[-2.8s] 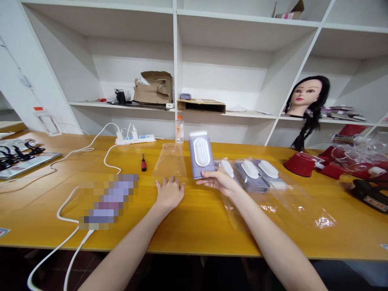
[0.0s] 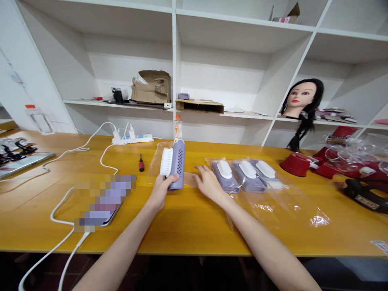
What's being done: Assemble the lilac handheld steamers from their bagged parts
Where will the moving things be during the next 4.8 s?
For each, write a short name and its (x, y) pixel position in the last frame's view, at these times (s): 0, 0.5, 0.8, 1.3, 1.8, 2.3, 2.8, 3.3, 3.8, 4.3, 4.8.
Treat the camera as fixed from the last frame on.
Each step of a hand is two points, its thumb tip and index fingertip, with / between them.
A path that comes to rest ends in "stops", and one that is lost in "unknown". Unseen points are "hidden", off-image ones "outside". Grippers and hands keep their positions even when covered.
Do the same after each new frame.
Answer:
lilac steamer body with white brush head: (175, 166) (197, 184) (197, 185) (195, 184) (192, 185) (192, 185) (191, 183) (192, 185) (193, 182) (192, 184) (185, 183)
small white steamer end piece: (180, 141) (207, 165) (210, 172) (209, 172) (205, 171) (204, 174) (201, 171) (204, 172) (205, 170) (204, 171) (209, 164)
left hand: (178, 173)/(178, 168) (193, 205)/(189, 170) (194, 201)/(191, 176) (191, 201)/(190, 173) (191, 200)/(185, 168) (193, 197)/(189, 176) (192, 193)/(186, 173) (194, 196)/(187, 174) (194, 196)/(188, 173) (194, 197)/(187, 173) (189, 187)/(181, 172)
right hand: (195, 173)/(194, 167) (206, 162)/(203, 166) (204, 165)/(208, 171) (205, 164)/(205, 168) (201, 167)/(200, 170) (200, 167)/(204, 174) (198, 169)/(196, 168) (201, 168)/(200, 173) (202, 163)/(201, 171) (200, 166)/(201, 174) (212, 153)/(205, 162)

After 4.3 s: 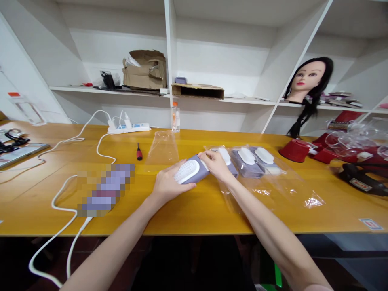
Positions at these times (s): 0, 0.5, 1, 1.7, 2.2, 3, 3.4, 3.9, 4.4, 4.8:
lilac steamer body with white brush head: (191, 171) (184, 170) (170, 163) (163, 157) (157, 155) (177, 159) (189, 156) (190, 158) (193, 158) (189, 160)
small white steamer end piece: (202, 158) (207, 151) (199, 170) hidden hidden hidden hidden hidden hidden hidden
clear oval plastic cover: hidden hidden (187, 167) (185, 162) (178, 161) (160, 159) stops
left hand: (193, 183)/(186, 161) (188, 174)/(180, 160) (174, 158)/(170, 156) (164, 153)/(161, 151) (159, 153)/(155, 149) (176, 158)/(176, 150) (189, 175)/(183, 151) (192, 176)/(182, 151) (186, 172)/(192, 166) (185, 176)/(191, 166)
right hand: (199, 153)/(200, 161) (211, 140)/(204, 149) (197, 162)/(198, 166) (189, 166)/(191, 161) (164, 159)/(168, 158) (179, 176)/(180, 161) (193, 176)/(190, 161) (196, 180)/(189, 161) (201, 161)/(188, 160) (197, 165)/(188, 153)

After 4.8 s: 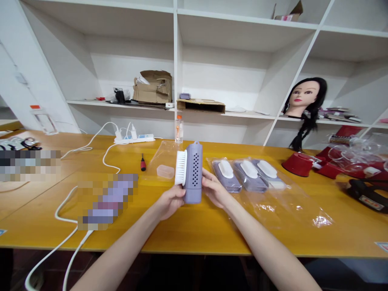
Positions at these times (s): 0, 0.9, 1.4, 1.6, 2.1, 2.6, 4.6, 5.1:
lilac steamer body with white brush head: (192, 172) (181, 168) (182, 173) (176, 174) stops
left hand: (187, 189)/(194, 178) (171, 170)/(179, 170) (171, 173)/(170, 159) (174, 170)/(168, 159) (180, 170)/(161, 155) (185, 165)/(162, 147) unknown
right hand: (200, 178)/(191, 166) (185, 189)/(186, 181) (185, 200)/(184, 188) (181, 199)/(182, 185) (183, 199)/(184, 191) (181, 198)/(186, 190) (177, 199)/(183, 179) (176, 200)/(186, 179)

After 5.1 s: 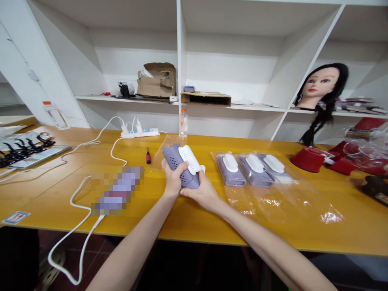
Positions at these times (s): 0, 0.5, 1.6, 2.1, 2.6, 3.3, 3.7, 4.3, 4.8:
lilac steamer body with white brush head: (181, 167) (180, 169) (180, 168) (180, 169) (183, 170) (183, 171) (197, 173) (190, 169) (191, 171)
right hand: (180, 192)/(190, 173) (191, 176)/(197, 161) (177, 195)/(182, 175) (177, 191)/(181, 179) (179, 192)/(182, 176) (188, 182)/(196, 163) (185, 183)/(185, 165) (196, 183)/(204, 154) (199, 182)/(201, 156)

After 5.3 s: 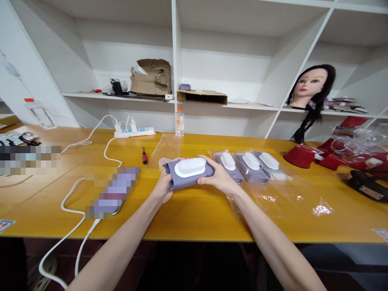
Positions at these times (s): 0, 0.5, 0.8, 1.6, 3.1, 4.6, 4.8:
lilac steamer body with white brush head: (189, 172) (188, 169) (188, 163) (180, 164) (191, 185) stops
left hand: (183, 170)/(184, 159) (168, 161)/(177, 157) (194, 176)/(187, 161) (190, 166)/(180, 161) (193, 198)/(195, 171) (192, 188)/(193, 174) (192, 188)/(192, 173)
right hand: (196, 182)/(197, 156) (207, 157)/(203, 157) (206, 162)/(198, 177) (189, 181)/(198, 166) (194, 200)/(195, 175) stops

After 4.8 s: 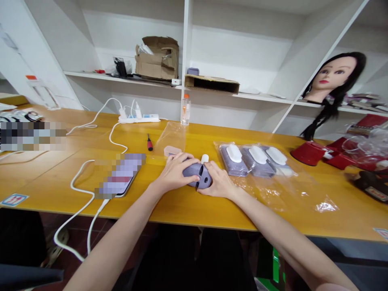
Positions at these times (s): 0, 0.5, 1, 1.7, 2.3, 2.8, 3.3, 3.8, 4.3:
lilac steamer body with white brush head: (196, 175) (192, 170) (193, 164) (191, 162) (211, 183) (208, 180) (194, 154) (193, 156) (202, 173)
left hand: (198, 178)/(199, 163) (200, 178)/(199, 165) (198, 177)/(202, 169) (175, 149)/(183, 141) (220, 200)/(226, 160) (215, 202)/(219, 161) (194, 141)/(193, 142) (190, 143)/(191, 144) (205, 180)/(196, 141)
right hand: (200, 189)/(201, 164) (198, 183)/(201, 160) (201, 181)/(203, 163) (192, 182)/(202, 154) (206, 172)/(209, 149) (207, 174)/(210, 150) (198, 177)/(200, 159) (212, 160)/(204, 167) (208, 190)/(212, 173)

